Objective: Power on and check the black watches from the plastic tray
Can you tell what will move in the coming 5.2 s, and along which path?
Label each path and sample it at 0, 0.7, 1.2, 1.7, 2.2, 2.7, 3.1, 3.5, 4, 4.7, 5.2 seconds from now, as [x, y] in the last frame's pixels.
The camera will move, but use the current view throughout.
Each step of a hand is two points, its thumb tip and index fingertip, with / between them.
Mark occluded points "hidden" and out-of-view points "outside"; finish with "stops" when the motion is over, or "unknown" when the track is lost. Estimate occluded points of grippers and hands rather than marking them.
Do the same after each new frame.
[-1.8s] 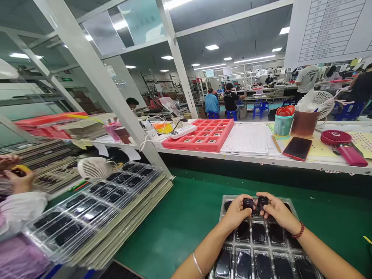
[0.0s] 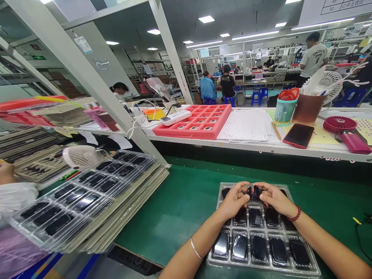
black smartwatch: [250, 192] [247, 191] [245, 192] [240, 193] [238, 192] [238, 192] hidden hidden hidden hidden hidden
black smartwatch: [268, 196] [268, 196] [268, 196] [268, 196] [268, 196] [265, 196] [248, 187] [253, 193] [251, 191] [251, 193] [251, 195]
black smartwatch: [283, 193] [283, 193] [283, 193] [282, 195] [281, 196] [275, 191] [263, 191] [266, 193] [265, 191] [267, 193] [267, 195]
left hand: [252, 197]/[250, 185] [248, 194]/[249, 184] [248, 195]/[249, 186] [240, 188]/[242, 188] [262, 194]/[265, 192] [263, 197]/[265, 191] [250, 189]/[250, 180] [253, 192]/[255, 182] [251, 197]/[254, 183] [256, 198]/[257, 188] [258, 195]/[257, 192]
right hand: [259, 196]/[253, 187] [260, 192]/[254, 182] [259, 195]/[254, 187] [262, 191]/[259, 189] [281, 193]/[279, 192] [271, 188]/[272, 188] [267, 193]/[260, 181] [268, 194]/[262, 186] [266, 193]/[260, 184] [266, 195]/[261, 189] [265, 194]/[260, 191]

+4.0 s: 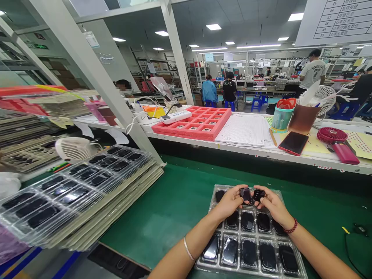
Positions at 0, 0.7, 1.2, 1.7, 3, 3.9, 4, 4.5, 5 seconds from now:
left hand: [245, 201]/[248, 186] [250, 202]/[250, 192] [251, 199]/[251, 195] [250, 199]/[251, 195] [244, 201]/[247, 191] [245, 195]/[249, 190] [246, 201]/[249, 189] [247, 199]/[250, 192] [247, 199]/[251, 196]
right hand: [259, 198]/[254, 188] [259, 199]/[255, 193] [258, 198]/[254, 195] [258, 199]/[253, 195] [258, 201]/[253, 194] [260, 196]/[254, 194] [258, 200]/[254, 192] [258, 200]/[253, 194] [258, 200]/[252, 195]

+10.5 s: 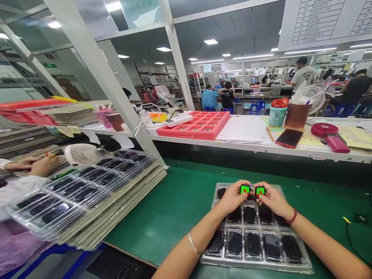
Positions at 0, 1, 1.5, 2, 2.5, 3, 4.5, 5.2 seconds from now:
black smartwatch: [245, 190] [245, 190] [243, 189] [244, 188] [242, 180] [246, 187] [247, 192] [246, 192]
black smartwatch: [260, 191] [261, 194] [258, 191] [258, 191] [264, 181] [260, 187] [260, 193] [260, 193]
left hand: [248, 196]/[251, 185] [247, 194]/[251, 185] [246, 194]/[249, 184] [246, 197]/[250, 181] [238, 177]/[248, 182] [250, 196]/[248, 180] [248, 198]/[253, 188] [249, 194]/[252, 187]
right hand: [258, 197]/[254, 187] [259, 197]/[255, 191] [259, 198]/[253, 188] [259, 200]/[252, 186] [267, 180]/[256, 181] [260, 193]/[257, 180] [259, 198]/[254, 189] [259, 199]/[253, 190]

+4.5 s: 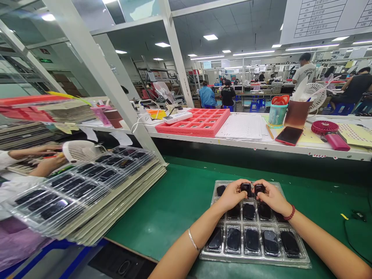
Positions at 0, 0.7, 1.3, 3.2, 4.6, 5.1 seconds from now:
black smartwatch: [246, 189] [246, 189] [246, 189] [230, 274] [213, 258] [237, 188]
black smartwatch: [259, 190] [259, 191] [259, 191] hidden outside [253, 189]
left hand: [247, 195]/[252, 185] [249, 191]/[251, 185] [246, 193]/[251, 183] outside/[237, 254] outside/[220, 235] [240, 195]/[242, 185]

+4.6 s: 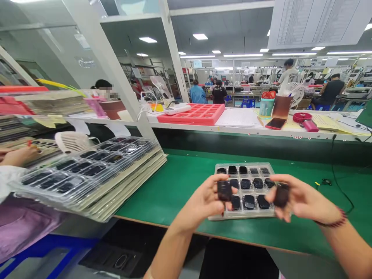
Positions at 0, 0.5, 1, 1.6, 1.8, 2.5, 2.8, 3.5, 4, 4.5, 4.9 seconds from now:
black smartwatch: [224, 191] [235, 165] [236, 163] [239, 164] [239, 164] [239, 164] [237, 164] [236, 167] [256, 167] stops
black smartwatch: [281, 195] [248, 164] [247, 167] [245, 168] [245, 168] [245, 168] [245, 167] [257, 164] [265, 169] stops
black smartwatch: [220, 186] [220, 186] [220, 186] [220, 186] [220, 186] [220, 186] [220, 186] [220, 186] [220, 186] [220, 186] [227, 170]
black smartwatch: [234, 184] [234, 184] [234, 184] [234, 184] [234, 184] [234, 184] [234, 184] [234, 184] [234, 184] [234, 184] [238, 170]
left hand: [225, 210]/[227, 181] [237, 169]/[238, 162] [239, 167]/[239, 161] [240, 167]/[239, 161] [241, 167]/[239, 161] [240, 169]/[239, 163] [238, 167]/[239, 163] [238, 167]/[238, 166] [256, 163]/[257, 165] [223, 186]/[223, 180] [231, 169]/[232, 167]
right hand: [287, 212]/[266, 182] [247, 167]/[242, 161] [246, 170]/[242, 160] [245, 169]/[241, 164] [245, 169]/[241, 164] [245, 170]/[241, 165] [246, 168]/[242, 162] [257, 162]/[254, 163] [263, 163]/[261, 166] [240, 180]/[238, 182] [239, 174]/[238, 171]

